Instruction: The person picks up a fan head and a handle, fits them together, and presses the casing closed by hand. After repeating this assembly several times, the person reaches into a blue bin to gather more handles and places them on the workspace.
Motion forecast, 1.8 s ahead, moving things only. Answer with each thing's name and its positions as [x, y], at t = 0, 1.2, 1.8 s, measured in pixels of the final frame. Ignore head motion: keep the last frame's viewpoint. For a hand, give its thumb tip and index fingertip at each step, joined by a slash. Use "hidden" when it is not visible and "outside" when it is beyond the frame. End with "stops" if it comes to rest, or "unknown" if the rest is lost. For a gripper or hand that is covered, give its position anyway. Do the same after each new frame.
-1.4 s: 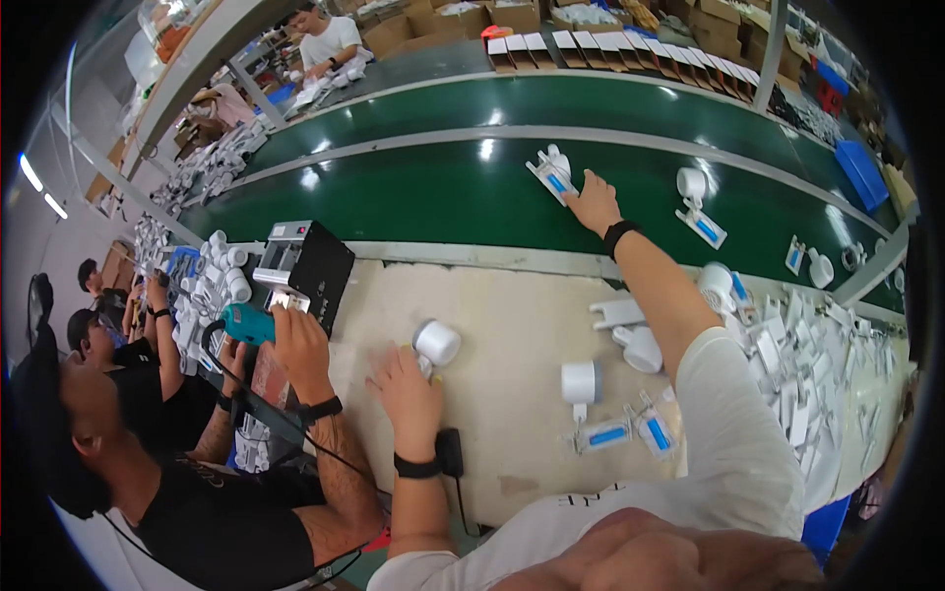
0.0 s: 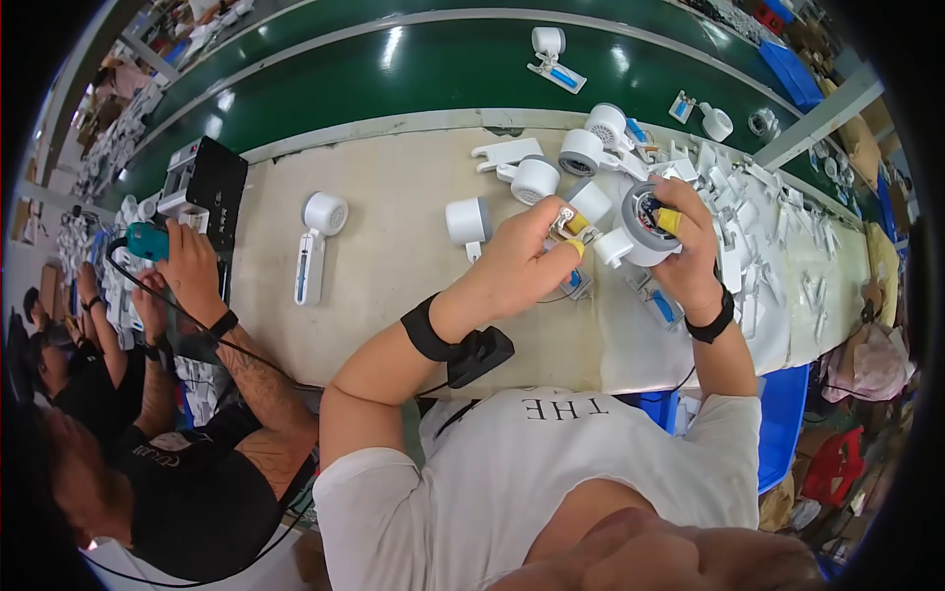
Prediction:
white fan head with grey rim: [650, 225] [626, 227] [628, 236]
white fan handle with blue battery: [569, 232] [571, 253] [570, 302]
left hand: [570, 247]/[580, 232] [577, 266]/[566, 232] [586, 274]/[591, 269]
right hand: [632, 232]/[654, 211] [634, 269]/[621, 189] [657, 256]/[650, 202]

